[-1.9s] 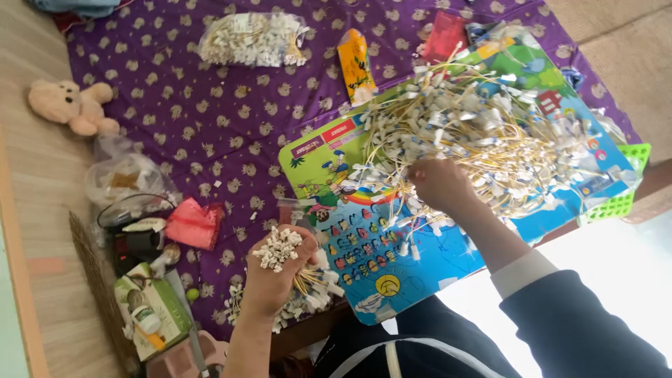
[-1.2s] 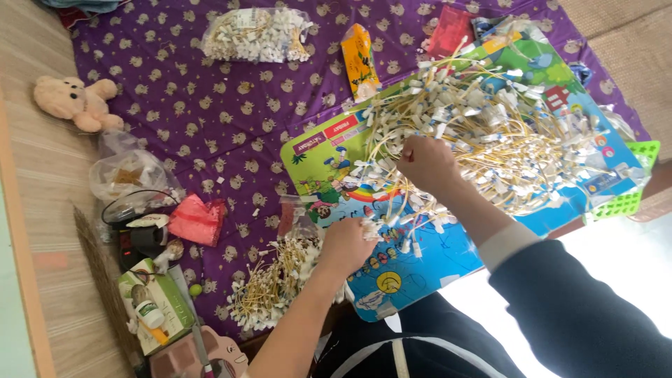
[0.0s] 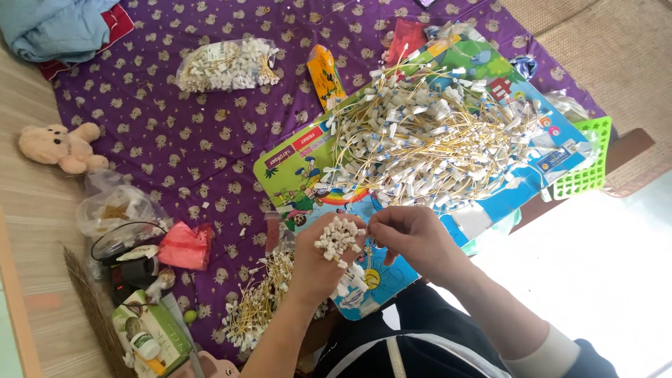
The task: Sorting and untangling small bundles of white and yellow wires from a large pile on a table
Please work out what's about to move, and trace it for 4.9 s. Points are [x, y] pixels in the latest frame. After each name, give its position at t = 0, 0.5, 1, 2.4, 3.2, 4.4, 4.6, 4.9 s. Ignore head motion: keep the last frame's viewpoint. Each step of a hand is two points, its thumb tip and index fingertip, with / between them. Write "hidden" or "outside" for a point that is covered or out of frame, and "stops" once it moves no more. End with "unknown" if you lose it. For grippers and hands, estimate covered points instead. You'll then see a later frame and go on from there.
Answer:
bundle of yellow wires with white connectors: [341, 255] [340, 259] [343, 254] [329, 242] [329, 233] [339, 247] stops
left hand: [363, 231]/[362, 226] [362, 241]/[367, 231] [369, 252]/[375, 234] [358, 236]/[356, 229] [344, 202]/[349, 202] [366, 226]/[367, 215] [368, 230]/[368, 216] [365, 236]/[368, 220]
right hand: [367, 229]/[365, 232] [380, 237]/[372, 221] [379, 232]/[376, 245] [376, 139]/[379, 135] [353, 214]/[349, 216] [377, 225]/[370, 198] [373, 225]/[368, 233] [373, 228]/[368, 234]

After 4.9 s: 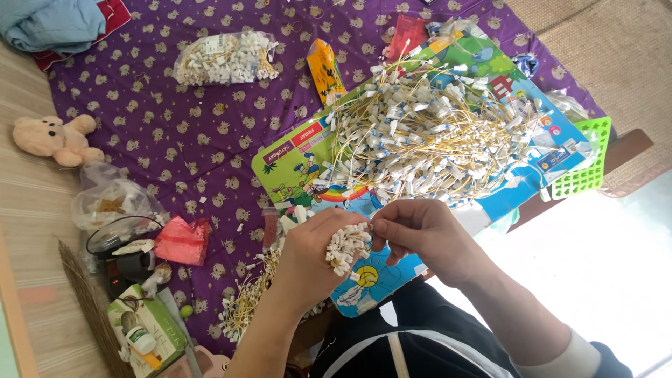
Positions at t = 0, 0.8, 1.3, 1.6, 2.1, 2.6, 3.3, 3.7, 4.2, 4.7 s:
bundle of yellow wires with white connectors: [338, 244] [342, 254] [331, 256] [297, 255] [328, 242] [331, 237] [337, 243] [343, 244] [339, 251] [314, 241]
left hand: [364, 236]/[368, 221] [334, 263]/[368, 226] [348, 241]/[349, 232] [317, 239]/[316, 249] [360, 241]/[360, 239] [350, 214]/[349, 218] [365, 230]/[366, 223] [367, 241]/[371, 221] [366, 243]/[370, 229] [344, 247]/[343, 243]
right hand: [373, 228]/[368, 234] [373, 226]/[372, 237] [358, 239]/[355, 242] [366, 136]/[360, 127] [363, 126]/[362, 128] [357, 207]/[353, 215] [374, 224]/[367, 221] [378, 226]/[374, 236] [374, 233]/[370, 236] [471, 145]/[465, 134]

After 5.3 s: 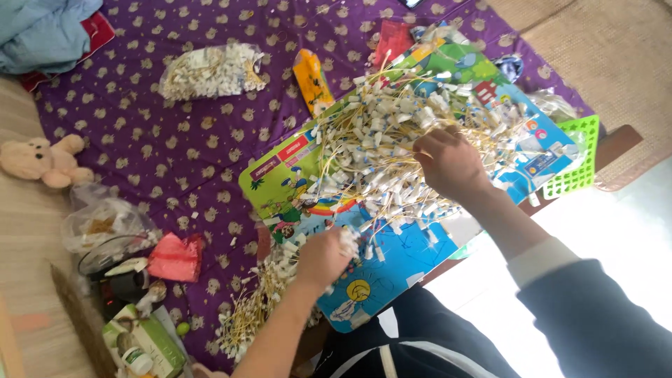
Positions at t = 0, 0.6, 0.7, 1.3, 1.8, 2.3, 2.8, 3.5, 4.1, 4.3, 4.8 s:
bundle of yellow wires with white connectors: [318, 253] [284, 263] [283, 264] [304, 253] [294, 262] [295, 274] [298, 283] [306, 278] [308, 273] [314, 275] [311, 286]
left hand: [355, 250]/[344, 251] [331, 244]/[325, 235] [333, 246]/[326, 240] [344, 236]/[339, 221] [336, 226]/[333, 217] [337, 243]/[337, 229] [339, 241]/[348, 234] [340, 239]/[349, 231] [345, 247]/[346, 233] [339, 262]/[346, 232] [349, 254]/[353, 240]
right hand: [413, 154]/[416, 151] [360, 192]/[358, 183] [354, 197]/[355, 191] [344, 230]/[345, 232] [341, 225]/[334, 231] [352, 236]/[348, 239] [354, 237]/[346, 241] [354, 237]/[350, 241] [360, 238]/[355, 240] [364, 240]/[358, 241] [363, 243]/[359, 245]

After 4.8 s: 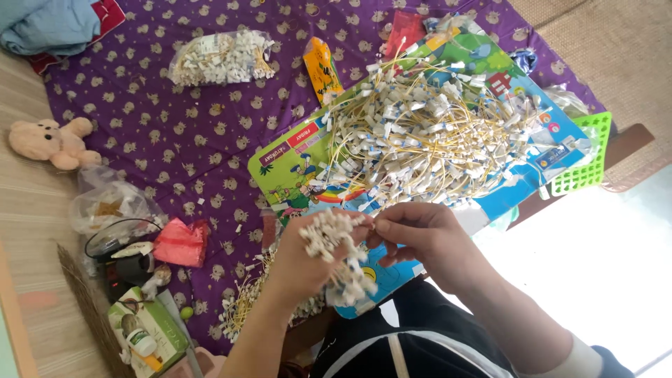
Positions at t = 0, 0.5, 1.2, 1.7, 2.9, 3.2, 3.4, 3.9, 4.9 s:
bundle of yellow wires with white connectors: [336, 254] [340, 246] [346, 245] [343, 251] [236, 311] [237, 316] [241, 312] [241, 312] hidden
few yellow wires with white connectors: hidden hidden hidden hidden [398, 226] [376, 220] [374, 223] [359, 240] [402, 258]
left hand: [361, 238]/[365, 225] [369, 228]/[370, 218] [366, 235]/[371, 218] [367, 232]/[369, 223] [256, 277]/[233, 290] [262, 290]/[224, 292] [245, 269]/[212, 272] [353, 240]/[359, 234] [388, 248]/[377, 255]
right hand: [376, 228]/[370, 230] [376, 223]/[368, 226] [379, 226]/[374, 228] [387, 224]/[376, 234] [404, 207]/[413, 217] [392, 216]/[382, 209] [388, 220]/[381, 218] [364, 222]/[367, 231] [410, 214]/[411, 228]

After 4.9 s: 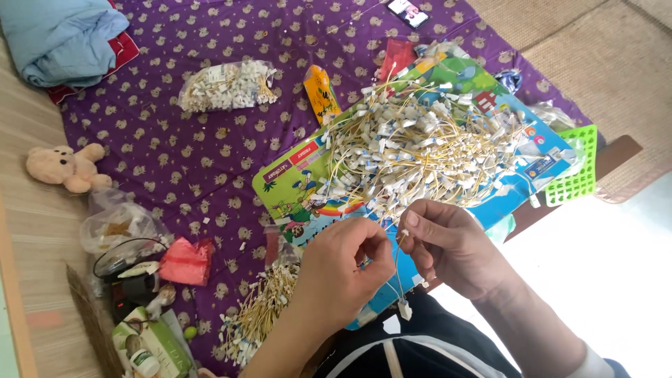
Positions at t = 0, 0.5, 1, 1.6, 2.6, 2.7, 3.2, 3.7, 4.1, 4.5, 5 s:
few yellow wires with white connectors: [400, 257] [401, 247] [400, 237] [398, 237] [378, 247] [368, 253] [381, 232] [426, 229] [443, 228] [446, 222] [414, 228]
left hand: [386, 247]/[377, 254] [384, 238]/[375, 251] [385, 224]/[374, 248] [393, 229]/[380, 245] [381, 233]/[388, 251] [376, 230]/[384, 246] [387, 241]/[385, 241] [434, 223]/[435, 228] [452, 227]/[454, 222] [450, 223]/[451, 215] [411, 230]/[413, 221]
right hand: [407, 217]/[408, 230] [407, 219]/[409, 232] [409, 216]/[412, 229] [406, 217]/[410, 232] [390, 236]/[387, 236] [405, 228]/[400, 232] [439, 250]/[437, 256] [427, 231]/[424, 238] [442, 230]/[442, 233] [451, 214]/[452, 228] [425, 220]/[423, 206]

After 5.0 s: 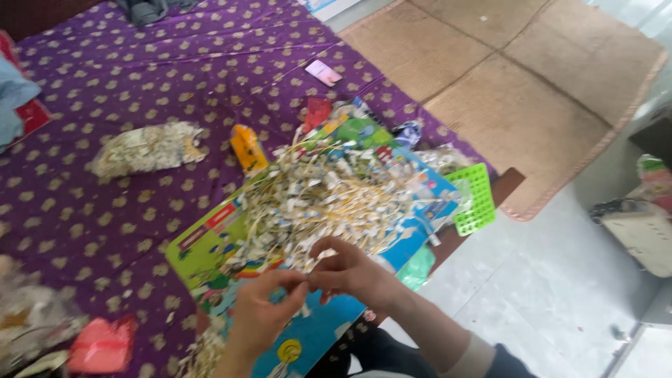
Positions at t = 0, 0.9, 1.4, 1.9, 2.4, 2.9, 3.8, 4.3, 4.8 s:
few yellow wires with white connectors: [304, 286] [283, 294] [281, 296] [288, 289] [306, 276] [266, 277] [262, 284] [262, 290] [260, 289]
left hand: [303, 288]/[308, 277] [278, 300]/[280, 286] [276, 303]/[280, 293] [295, 285]/[296, 281] [309, 286]/[308, 282] [269, 271]/[280, 275] [260, 281]/[266, 274] [261, 287]/[266, 279] [266, 289]/[269, 278]
right hand: [309, 278]/[312, 263] [291, 286]/[292, 298] [288, 289]/[289, 301] [337, 229]/[336, 229] [326, 224]/[323, 213] [312, 229]/[313, 223] [285, 278]/[276, 273] [279, 283]/[280, 285] [268, 286]/[270, 285]

